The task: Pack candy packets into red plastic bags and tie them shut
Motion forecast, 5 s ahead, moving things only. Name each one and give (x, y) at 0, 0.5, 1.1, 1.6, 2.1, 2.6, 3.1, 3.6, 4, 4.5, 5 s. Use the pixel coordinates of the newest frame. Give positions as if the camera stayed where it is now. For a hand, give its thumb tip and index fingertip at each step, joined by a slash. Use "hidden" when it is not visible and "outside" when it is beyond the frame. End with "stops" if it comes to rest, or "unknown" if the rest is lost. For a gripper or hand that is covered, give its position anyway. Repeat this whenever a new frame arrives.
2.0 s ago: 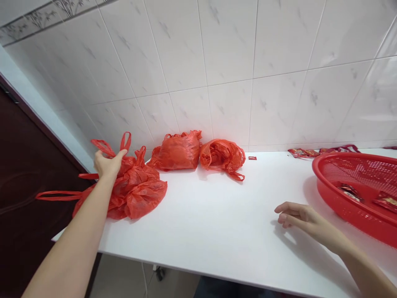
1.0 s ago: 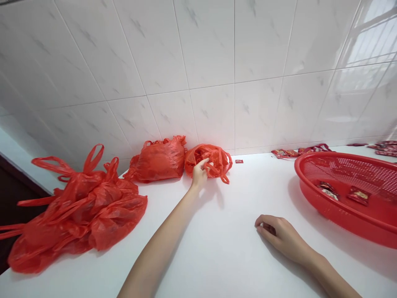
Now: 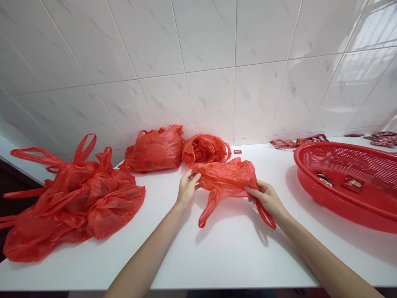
red plastic bag: (226, 180) (226, 192) (227, 189) (231, 198) (233, 196) (228, 192) (234, 183) (237, 189) (230, 180) (225, 181) (229, 192)
left hand: (203, 173)/(201, 170) (200, 179)/(200, 173) (196, 177)/(195, 172) (207, 181)/(204, 172) (205, 176)/(203, 173) (207, 182)/(202, 173) (202, 189)/(208, 175) (216, 188)/(217, 182) (204, 178)/(204, 183) (194, 174)/(189, 170) (217, 188)/(218, 194)
right hand: (244, 187)/(246, 190) (246, 178)/(240, 190) (255, 173)/(257, 177) (248, 181)/(246, 177) (256, 173)/(255, 171) (243, 189)/(245, 181) (259, 188)/(248, 178) (257, 183)/(247, 183) (258, 181)/(256, 183) (258, 181)/(256, 188) (251, 189)/(244, 191)

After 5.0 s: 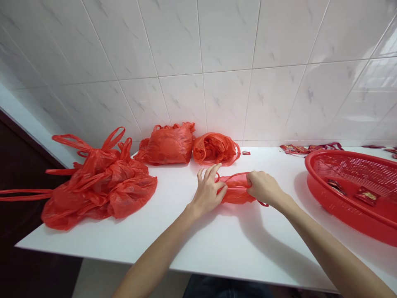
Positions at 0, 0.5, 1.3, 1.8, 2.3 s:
red plastic bag: (236, 189) (227, 185) (232, 188) (228, 188) (231, 192)
left hand: (225, 184)/(226, 191) (207, 190)/(209, 175) (208, 190)/(220, 189) (212, 181)/(211, 177) (201, 202)/(210, 189)
right hand: (259, 189)/(252, 190) (261, 189)/(248, 191) (243, 185)/(247, 188) (248, 188)/(241, 185) (262, 196)/(247, 178)

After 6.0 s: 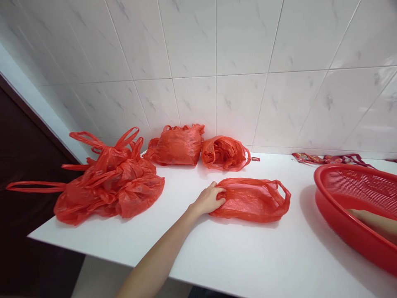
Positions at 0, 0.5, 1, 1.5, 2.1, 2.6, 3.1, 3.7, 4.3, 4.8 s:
red plastic bag: (248, 200) (249, 201) (250, 197) (254, 209) (244, 199) stops
handful of candy packets: hidden hidden (378, 190) (249, 192) (240, 199) (239, 201) (241, 197) (240, 199) (240, 198) (235, 196)
left hand: (223, 199)/(226, 191) (223, 199)/(226, 191) (224, 195)/(226, 185) (224, 200)/(227, 184) (221, 193)/(227, 180) (223, 191)/(226, 182) (235, 203)/(235, 196) (233, 204)/(234, 185) stops

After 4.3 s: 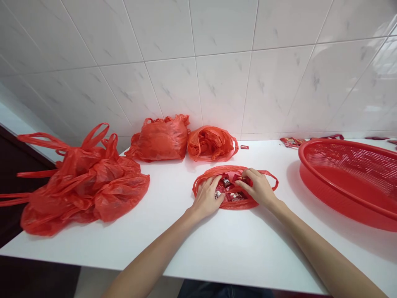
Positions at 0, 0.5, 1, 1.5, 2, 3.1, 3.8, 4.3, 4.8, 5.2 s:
left hand: (222, 193)/(223, 176) (220, 194)/(222, 175) (222, 189)/(223, 172) (225, 185)/(222, 175) (225, 181)/(225, 186) (227, 183)/(224, 193) (226, 183)/(224, 192) (224, 182)/(224, 184) (226, 184)/(225, 179) (223, 185)/(222, 177)
right hand: (238, 179)/(243, 183) (227, 191)/(220, 187) (232, 192)/(223, 194) (227, 192)/(226, 192) (229, 195)/(233, 199) (226, 201)/(234, 203) (226, 200)/(233, 204) (228, 194)/(231, 197) (234, 196)/(236, 205) (231, 189)/(237, 188)

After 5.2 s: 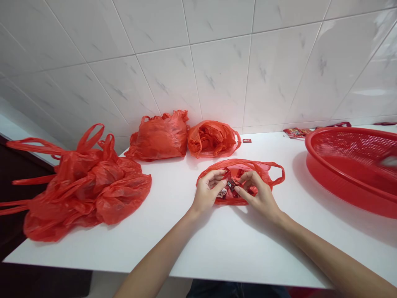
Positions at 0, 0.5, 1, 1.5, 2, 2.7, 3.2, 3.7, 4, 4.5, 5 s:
red plastic bag: (236, 180) (236, 183) (237, 183) (233, 181) (234, 168) (243, 221) (239, 186) (236, 197) (238, 176) (237, 173) (231, 173)
left hand: (227, 181)/(226, 172) (212, 182)/(216, 175) (218, 193)/(216, 182) (201, 192)/(208, 176) (179, 129)/(181, 126) (265, 129)/(258, 97) (241, 123)/(241, 125) (223, 123)/(219, 116) (188, 133)/(187, 123) (212, 166)/(205, 138) (194, 133)/(191, 143)
right hand: (236, 185)/(242, 184) (262, 169)/(259, 168) (259, 181)/(255, 167) (261, 172)/(256, 160) (299, 103)/(296, 98) (242, 102)/(238, 92) (231, 99)/(224, 94) (246, 159)/(240, 164) (273, 138)/(265, 149) (272, 135)/(261, 146) (282, 120)/(268, 133)

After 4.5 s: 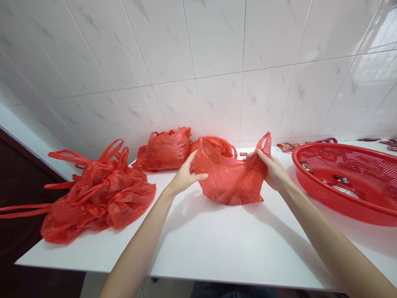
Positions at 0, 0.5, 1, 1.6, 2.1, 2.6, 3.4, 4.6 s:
red plastic bag: (231, 180) (225, 179) (225, 182) (234, 186) (234, 191) (225, 189) (222, 176) (224, 176)
left hand: (210, 174)/(206, 151) (197, 147)/(194, 155) (201, 151)/(198, 156) (227, 152)/(226, 153) (227, 160)/(227, 156) (224, 157)/(226, 173) (215, 152)/(218, 153) (206, 155)/(204, 154)
right hand: (257, 149)/(250, 157) (263, 138)/(255, 147) (246, 150)/(242, 153) (234, 149)/(235, 153) (237, 168)/(230, 166) (233, 169)/(222, 162) (234, 151)/(234, 156) (262, 185)/(269, 182)

